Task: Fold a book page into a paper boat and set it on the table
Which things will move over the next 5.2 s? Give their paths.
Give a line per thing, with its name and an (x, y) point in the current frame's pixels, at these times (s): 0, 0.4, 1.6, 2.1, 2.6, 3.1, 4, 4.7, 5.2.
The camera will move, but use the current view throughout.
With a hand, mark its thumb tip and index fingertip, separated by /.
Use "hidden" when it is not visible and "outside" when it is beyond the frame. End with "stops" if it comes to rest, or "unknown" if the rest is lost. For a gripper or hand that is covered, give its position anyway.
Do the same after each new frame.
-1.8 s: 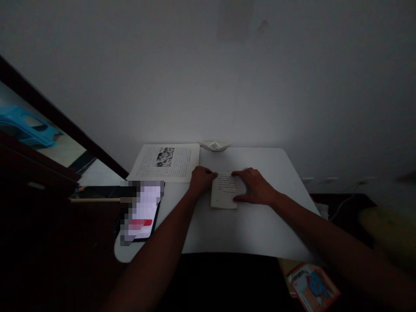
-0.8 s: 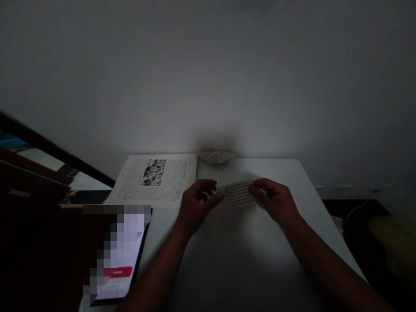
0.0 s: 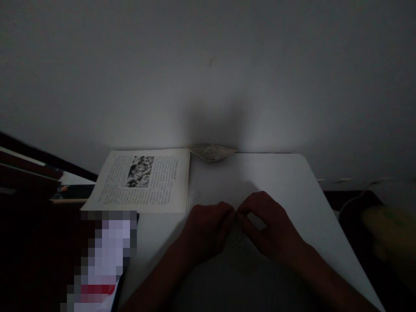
folded book page: (237, 236) (235, 222) (236, 208) (240, 209) (238, 211) (239, 208) (239, 195) (230, 192) (234, 194)
left hand: (234, 216)/(231, 222) (217, 209)/(220, 213) (206, 191)/(209, 185) (210, 195)/(213, 186) (209, 197)/(215, 194) (209, 193)/(208, 181) (211, 193)/(210, 194) (214, 193)/(206, 200) (217, 204)/(219, 203)
right hand: (240, 217)/(241, 221) (250, 205)/(251, 212) (254, 191)/(253, 193) (256, 190)/(254, 192) (254, 191)/(252, 193) (255, 190)/(252, 192) (271, 186)/(270, 180) (237, 226)/(230, 222) (232, 227)/(227, 225)

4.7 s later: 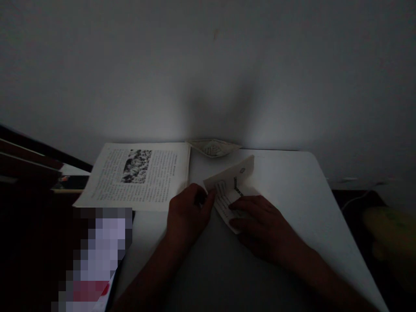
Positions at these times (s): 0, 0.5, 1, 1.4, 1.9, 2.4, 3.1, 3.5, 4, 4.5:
folded book page: (233, 192) (237, 195) (237, 187) (237, 185) (237, 186) (237, 186) (238, 186) (238, 184) (249, 183) (249, 184)
left hand: (215, 193)/(207, 200) (219, 205)/(221, 204) (216, 206)/(220, 201) (215, 205)/(219, 200) (215, 206)/(219, 201) (218, 205)/(218, 201) (219, 203)/(218, 199) (236, 217)/(237, 207) (243, 228)/(247, 204) (242, 229)/(244, 204)
right hand: (239, 230)/(232, 226) (235, 231)/(229, 228) (236, 228)/(232, 221) (243, 217)/(240, 217) (245, 210)/(242, 211) (246, 206)/(247, 213) (245, 201)/(251, 212) (244, 199)/(250, 209) (248, 196)/(254, 207) (250, 195)/(255, 206)

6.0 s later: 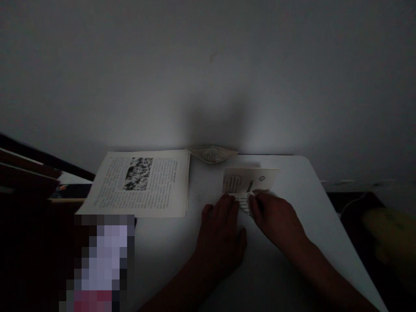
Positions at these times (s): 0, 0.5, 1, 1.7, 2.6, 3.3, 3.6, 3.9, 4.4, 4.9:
left hand: (241, 231)/(239, 205) (241, 230)/(241, 205) (241, 230)/(240, 205) (243, 230)/(237, 203) (241, 224)/(235, 199) (242, 221)/(235, 200) (241, 222)/(233, 200) (240, 222)/(233, 199) (238, 221)/(232, 200) (238, 221)/(236, 201)

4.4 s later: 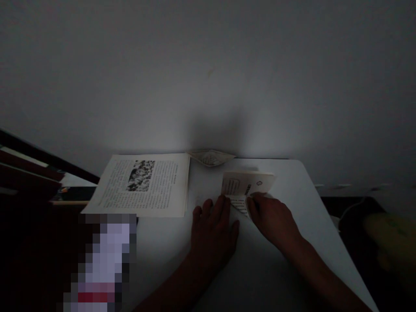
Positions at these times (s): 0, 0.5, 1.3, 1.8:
left hand: (235, 221)/(229, 200) (235, 221)/(233, 201) (234, 221)/(233, 205) (230, 224)/(237, 209)

